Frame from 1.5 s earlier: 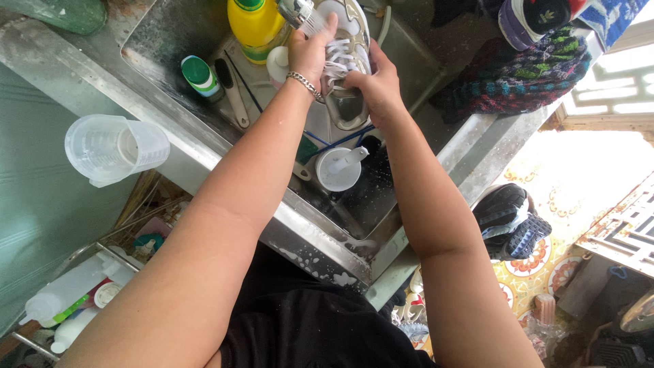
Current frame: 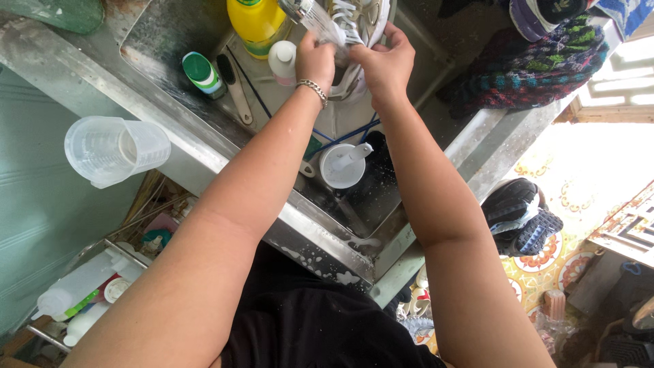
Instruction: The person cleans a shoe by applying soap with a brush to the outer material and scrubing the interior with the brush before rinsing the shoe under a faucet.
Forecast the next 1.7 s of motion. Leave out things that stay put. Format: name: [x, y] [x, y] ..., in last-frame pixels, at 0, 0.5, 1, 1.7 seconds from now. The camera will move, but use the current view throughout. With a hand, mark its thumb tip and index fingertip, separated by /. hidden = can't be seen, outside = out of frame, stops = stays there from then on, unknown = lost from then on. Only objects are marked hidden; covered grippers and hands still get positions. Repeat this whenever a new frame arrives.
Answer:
white and grey laced sneaker: [354, 36] [364, 37] [392, 52] [453, 204]
left hand: [333, 44]/[330, 28] [337, 52]/[339, 47] [357, 64]/[370, 54] [426, 154]/[437, 127]
right hand: [354, 47]/[377, 20] [362, 56]/[389, 32] [383, 70]/[424, 35] [483, 301]/[465, 221]

